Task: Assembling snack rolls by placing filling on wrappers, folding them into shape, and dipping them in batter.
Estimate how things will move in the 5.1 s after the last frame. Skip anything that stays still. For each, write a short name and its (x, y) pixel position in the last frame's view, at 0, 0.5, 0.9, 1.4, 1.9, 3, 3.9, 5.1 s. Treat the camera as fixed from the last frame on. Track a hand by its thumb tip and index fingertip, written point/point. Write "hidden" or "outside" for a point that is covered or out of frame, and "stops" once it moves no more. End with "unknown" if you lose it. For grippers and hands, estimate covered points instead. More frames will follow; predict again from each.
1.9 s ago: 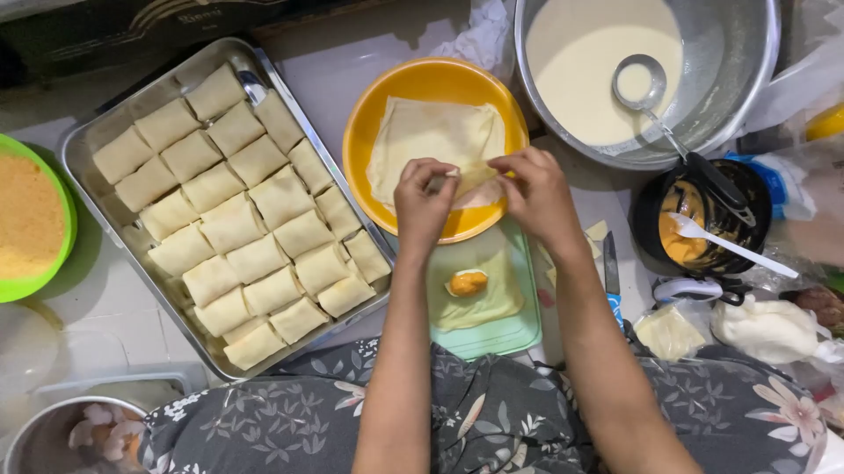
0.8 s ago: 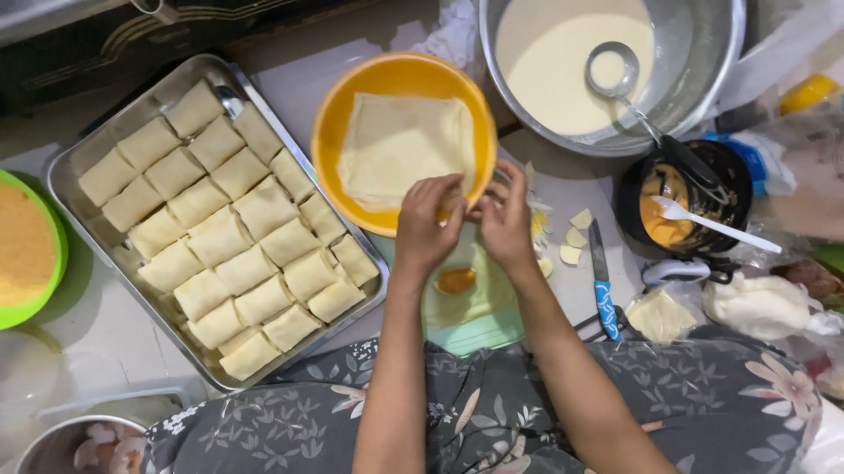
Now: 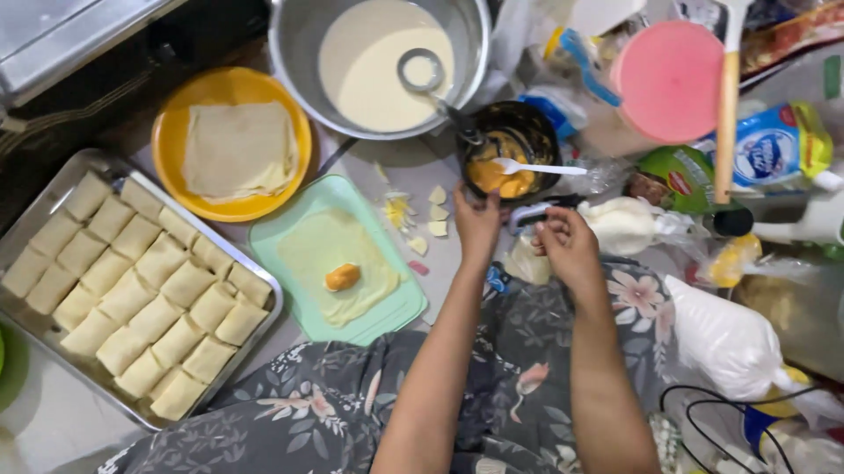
black bowl of orange filling: (509, 153) (502, 174) (450, 235) (370, 336) (372, 325) (333, 338) stops
white plastic spork: (537, 167) (530, 183) (480, 242) (382, 338) (393, 346) (336, 363) (356, 363) (359, 383)
left hand: (500, 191)/(470, 180) (475, 213)/(450, 189) (429, 281)/(400, 251) (355, 392)/(331, 356) (351, 382)/(326, 345) (319, 402)/(286, 365) (311, 399)/(283, 365) (312, 397)/(294, 363)
right hand: (540, 227)/(547, 213) (565, 191)/(564, 181) (490, 248)/(485, 240) (402, 362)/(393, 362) (405, 375)/(398, 377) (354, 404)/(345, 410) (365, 402)/(359, 402) (369, 410)/(369, 411)

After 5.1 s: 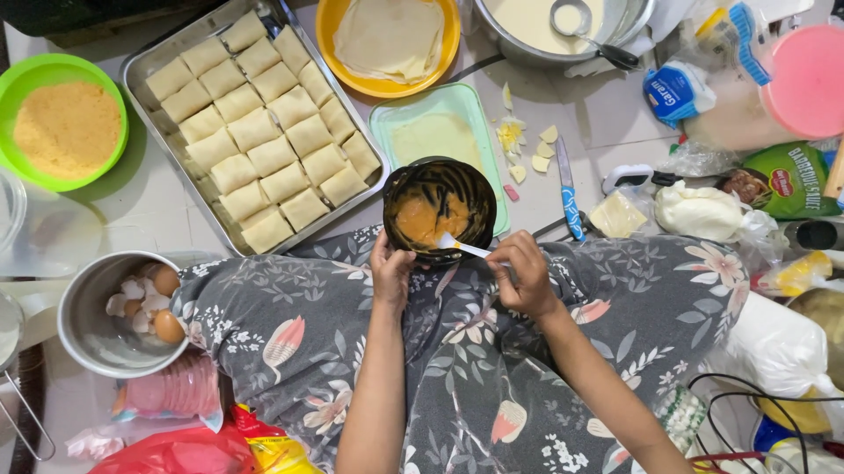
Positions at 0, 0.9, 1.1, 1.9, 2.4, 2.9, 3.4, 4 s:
black bowl of orange filling: (439, 208) (441, 209) (443, 209) (443, 207) (506, 184) (562, 153) (599, 141) (624, 128)
white plastic spork: (468, 248) (475, 234) (473, 235) (475, 232) (529, 214) (573, 190) (595, 178) (611, 166)
left hand: (412, 255)/(403, 223) (413, 253)/(403, 221) (414, 253)/(403, 220) (421, 253)/(413, 225) (462, 252)/(446, 203) (464, 245)/(458, 211) stops
right hand: (490, 258)/(487, 261) (509, 249)/(497, 249) (499, 246)/(491, 244) (483, 243)/(513, 213) (529, 225)/(536, 203) (567, 199)/(590, 182) (588, 183)/(619, 187) (603, 167)/(620, 180)

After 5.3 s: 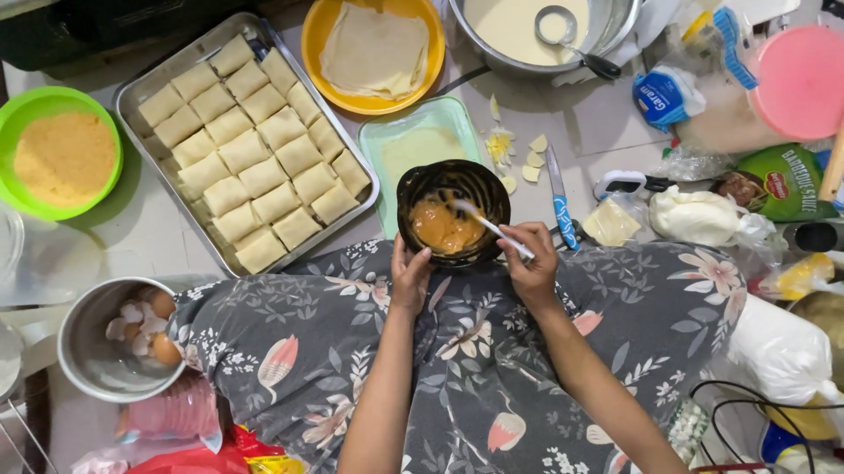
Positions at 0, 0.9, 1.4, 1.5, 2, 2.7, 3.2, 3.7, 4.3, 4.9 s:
black bowl of orange filling: (452, 213) (395, 206) (407, 207) (407, 206) (406, 202) (396, 194) (330, 210) (340, 207) stops
white plastic spork: (492, 226) (393, 244) (405, 258) (402, 255) (423, 241) (426, 240) (462, 202) (446, 205) stops
left hand: (428, 249)/(410, 220) (396, 267)/(366, 232) (401, 270)/(370, 233) (402, 266)/(367, 226) (404, 260)/(361, 223) (411, 251)/(357, 224) (354, 250)/(314, 243) (358, 248)/(320, 241) stops
right hand: (498, 240)/(501, 225) (406, 267)/(400, 256) (416, 277)/(410, 272) (416, 273)/(408, 268) (439, 249)/(434, 240) (448, 247)/(443, 239) (476, 217)/(474, 207) (456, 218)/(452, 210) stops

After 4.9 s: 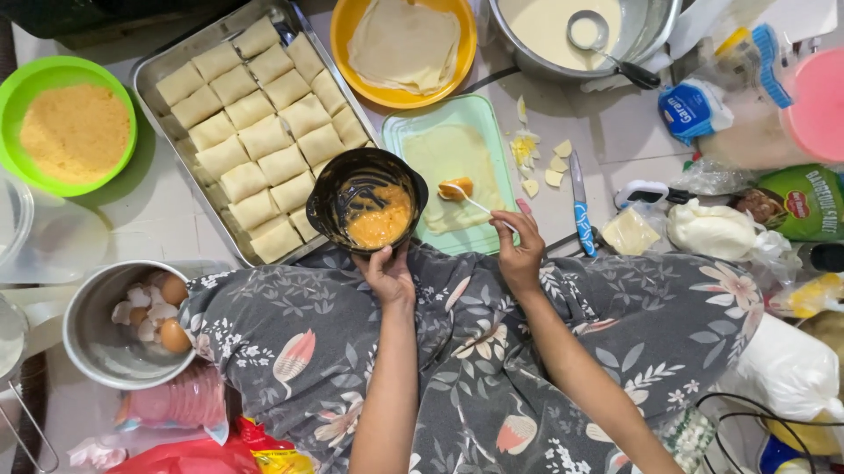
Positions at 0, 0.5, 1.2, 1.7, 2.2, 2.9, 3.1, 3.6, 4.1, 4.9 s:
black bowl of orange filling: (367, 201) (380, 198) (409, 196) (517, 177) (606, 144) (643, 115) stops
white plastic spork: (475, 203) (503, 201) (491, 209) (552, 214) (610, 183) (646, 153) stops
pastry wrapper with orange filling: (450, 178) (450, 178) (450, 178) (450, 178) (450, 178) (467, 179) (458, 179) (450, 176) (450, 160) (453, 163)
left hand: (388, 246)/(349, 235) (402, 249)/(351, 233) (423, 252)/(380, 225) (504, 238)/(475, 192) (468, 232)/(472, 207) (457, 236)/(460, 222) (440, 241)/(436, 230) (439, 225)/(439, 229) (432, 205)/(440, 192) (443, 206)/(441, 201)
right hand: (495, 217)/(490, 211) (532, 213)/(528, 204) (529, 217)/(527, 209) (540, 230)/(540, 215) (605, 176)/(602, 176) (530, 200)/(538, 190) (498, 224)/(498, 213) (486, 215)/(487, 215) (490, 190)/(484, 188) (497, 196)/(491, 187)

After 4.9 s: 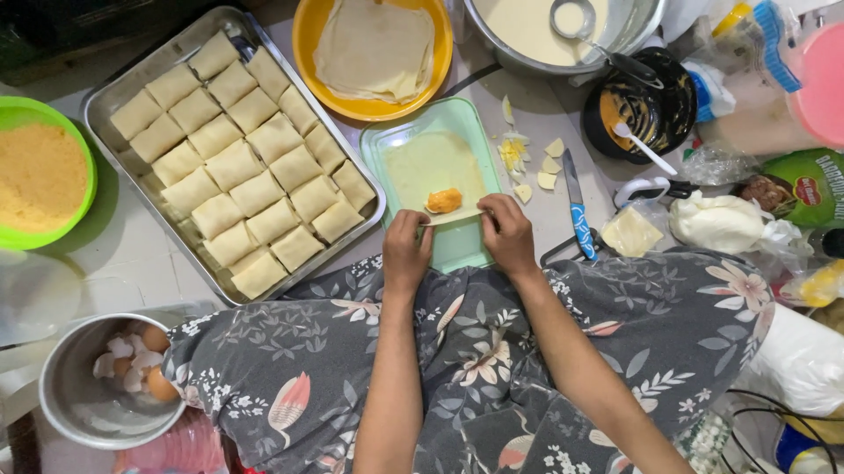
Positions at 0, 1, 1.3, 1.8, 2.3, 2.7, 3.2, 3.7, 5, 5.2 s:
pastry wrapper with orange filling: (437, 182) (427, 169) (426, 168) (429, 166) (431, 169) (431, 172) (429, 169) (442, 169) stops
left hand: (430, 227)/(428, 223) (414, 192)/(410, 185) (412, 195)/(413, 191) (417, 204)/(433, 186) (416, 205)/(429, 188) (374, 190)/(372, 175) (386, 168)/(377, 164) (407, 149)/(399, 135) (424, 173)/(424, 145) (423, 176)/(424, 144)
right hand: (487, 213)/(480, 205) (461, 177)/(466, 166) (461, 178)/(460, 173) (470, 184)/(449, 177) (477, 188)/(450, 173) (426, 227)/(423, 219) (405, 220)/(406, 218) (438, 213)/(439, 216) (440, 207)/(447, 217) (441, 207)/(448, 214)

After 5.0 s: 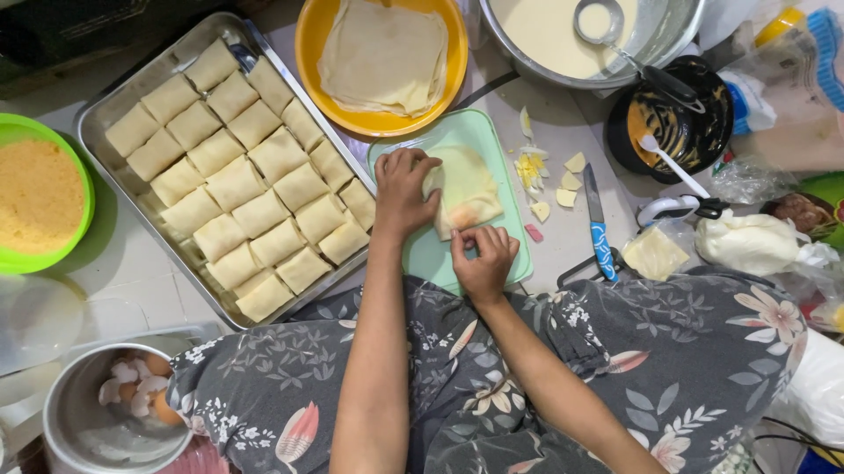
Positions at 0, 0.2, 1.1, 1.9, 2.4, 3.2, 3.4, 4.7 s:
left hand: (437, 193)/(438, 163) (436, 195)/(438, 162) (476, 157)/(482, 155) (463, 158)/(465, 158) (437, 169)/(437, 168) (424, 169)/(434, 160) (431, 191)/(443, 178) (447, 195)/(449, 189)
right hand: (455, 232)/(462, 243) (456, 232)/(464, 240) (503, 219)/(511, 208) (486, 219)/(488, 219) (470, 230)/(468, 231) (464, 238)/(471, 226) (471, 228)/(470, 221) (456, 233)/(459, 218)

